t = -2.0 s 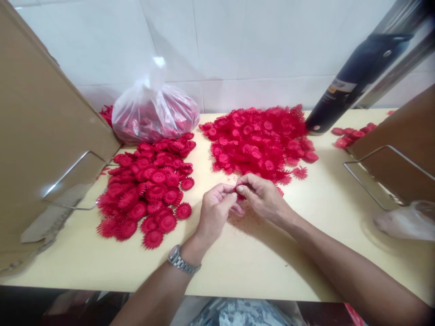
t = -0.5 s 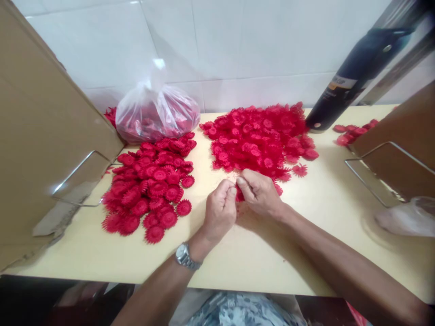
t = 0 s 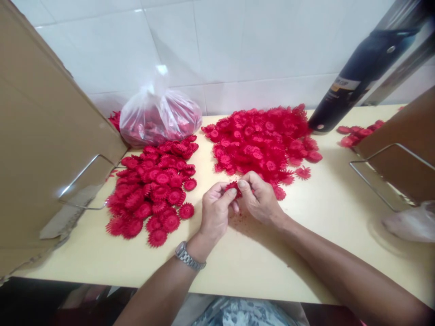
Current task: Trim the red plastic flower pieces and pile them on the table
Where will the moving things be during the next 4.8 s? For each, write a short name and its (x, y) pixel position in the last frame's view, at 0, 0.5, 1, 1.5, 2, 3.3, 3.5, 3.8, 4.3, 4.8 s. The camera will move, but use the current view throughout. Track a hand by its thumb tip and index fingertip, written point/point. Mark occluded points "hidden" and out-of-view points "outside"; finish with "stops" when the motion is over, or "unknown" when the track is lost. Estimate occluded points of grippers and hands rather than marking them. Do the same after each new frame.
red plastic flower piece: (233, 189) (227, 192) (230, 197) (236, 192) (236, 190) (230, 191) (230, 198) (233, 195) (234, 191) (239, 197)
left hand: (237, 188)/(235, 191) (230, 185)/(225, 196) (232, 184)/(227, 202) (237, 191)/(236, 203) (229, 188)/(229, 201) (233, 189)/(226, 201) (230, 186)/(224, 202) (232, 185)/(229, 204) (239, 192)/(235, 204) (241, 196)/(237, 208)
right hand: (239, 181)/(243, 191) (235, 190)/(237, 195) (234, 196)/(234, 198) (246, 191)/(244, 196) (255, 175)/(256, 181) (237, 190)/(240, 198) (235, 191)/(239, 200) (234, 194)/(236, 193) (241, 191)/(243, 197) (273, 161)/(273, 168)

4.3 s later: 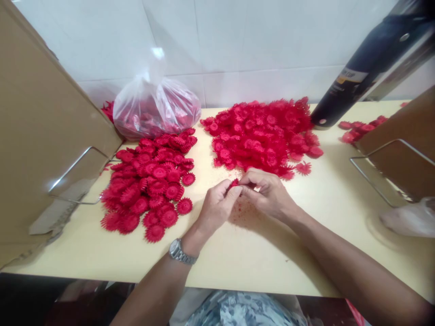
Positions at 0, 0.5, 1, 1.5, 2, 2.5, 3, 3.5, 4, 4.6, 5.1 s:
left hand: (240, 187)/(235, 200) (241, 191)/(237, 203) (237, 186)/(238, 191) (234, 185)/(227, 194) (232, 180)/(226, 198) (240, 189)/(237, 200) (235, 187)/(233, 197) (232, 183)/(231, 192) (233, 183)/(230, 200) (239, 188)/(236, 196) (231, 186)/(233, 187)
right hand: (241, 186)/(243, 192) (275, 155)/(274, 163) (244, 179)/(242, 182) (239, 184)/(238, 192) (232, 193)/(237, 194) (240, 188)/(244, 192) (274, 156)/(275, 160) (247, 175)/(240, 174) (235, 193)/(238, 192) (242, 184)/(244, 188) (281, 151)/(278, 149)

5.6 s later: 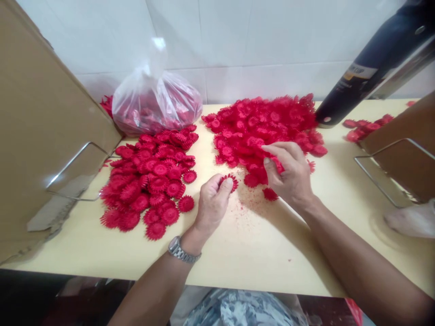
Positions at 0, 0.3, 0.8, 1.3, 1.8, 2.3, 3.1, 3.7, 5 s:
red plastic flower piece: (231, 183) (233, 189) (237, 189) (236, 183) (239, 185) (236, 190) (236, 193) (236, 187) (232, 186)
left hand: (232, 179)/(225, 193) (234, 178)/(223, 197) (236, 179)/(231, 199) (234, 181)/(235, 197) (239, 185)/(240, 201) (240, 183)/(239, 189) (237, 181)/(227, 199) (240, 185)/(235, 193) (234, 179)/(226, 194)
right hand: (267, 160)/(259, 150) (250, 176)/(248, 179) (243, 186)/(244, 193) (242, 184)/(245, 187) (241, 184)/(240, 186) (241, 187)/(236, 182) (235, 192)/(239, 194) (273, 157)/(274, 165) (254, 173)/(246, 173)

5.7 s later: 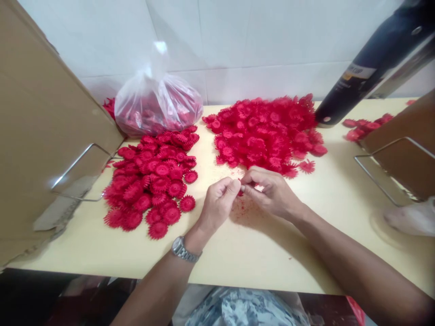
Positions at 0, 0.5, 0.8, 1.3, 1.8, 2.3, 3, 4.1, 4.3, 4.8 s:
red plastic flower piece: (241, 189) (240, 183) (240, 184) (238, 181) (242, 181) (243, 179) (241, 188) (205, 171) (227, 178) (235, 181)
left hand: (238, 181)/(236, 199) (237, 184)/(237, 196) (234, 184)/(234, 196) (233, 180)/(236, 190) (239, 183)/(240, 195) (245, 186)/(244, 191) (239, 187)/(242, 188) (212, 173)/(213, 180) (227, 177)/(225, 183) (230, 183)/(229, 190)
right hand: (243, 187)/(244, 192) (248, 180)/(251, 187) (247, 179)/(251, 185) (292, 145)/(290, 135) (240, 183)/(244, 185) (243, 177)/(248, 188) (239, 179)/(248, 193) (245, 182)/(255, 190) (239, 185)/(242, 186) (241, 188)/(240, 194)

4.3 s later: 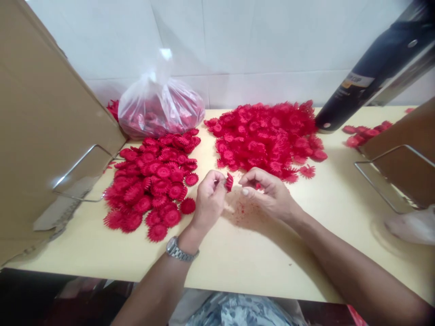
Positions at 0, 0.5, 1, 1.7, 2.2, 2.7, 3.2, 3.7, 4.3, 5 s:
red plastic flower piece: (228, 182) (236, 185) (239, 186) (238, 189) (220, 172) (254, 172) (245, 180) (245, 183) (243, 188) (243, 189)
left hand: (228, 181)/(226, 187) (232, 187)/(230, 194) (236, 187)/(233, 193) (237, 187)/(232, 196) (232, 170)/(232, 176) (248, 169)/(252, 170) (240, 181)/(243, 185) (244, 187)/(245, 192) (241, 186)/(239, 193) (239, 187)/(235, 197)
right hand: (241, 189)/(244, 190) (242, 192)/(241, 198) (247, 192)/(246, 198) (240, 193)/(247, 200) (261, 171)/(263, 179) (259, 172)/(258, 181) (248, 182)/(245, 185) (247, 178)/(257, 194) (247, 184)/(246, 188) (288, 154)/(283, 159)

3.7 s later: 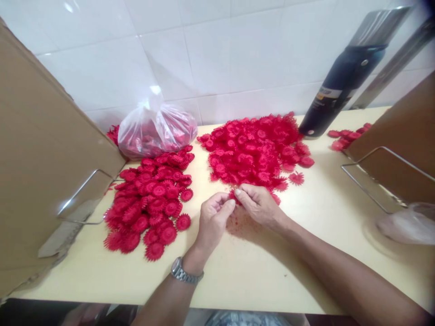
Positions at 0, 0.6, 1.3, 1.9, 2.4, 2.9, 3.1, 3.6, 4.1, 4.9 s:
red plastic flower piece: (234, 196) (232, 201) (232, 202) (234, 198) (235, 195) (232, 195) (233, 199) (233, 199) (225, 201) (230, 204)
left hand: (233, 200)/(235, 205) (230, 199)/(229, 207) (228, 201)/(225, 210) (229, 199)/(232, 200) (233, 200)/(236, 203) (233, 200)/(233, 200) (232, 200)/(232, 200) (229, 200)/(232, 199) (226, 196)/(226, 209) (229, 197)/(224, 215)
right hand: (235, 191)/(245, 206) (235, 197)/(234, 201) (271, 166)/(267, 170) (231, 197)/(236, 200) (235, 191)/(244, 204) (231, 193)/(237, 205) (234, 195)/(236, 192) (234, 194)/(235, 200) (232, 198)/(231, 204) (230, 204)/(231, 206)

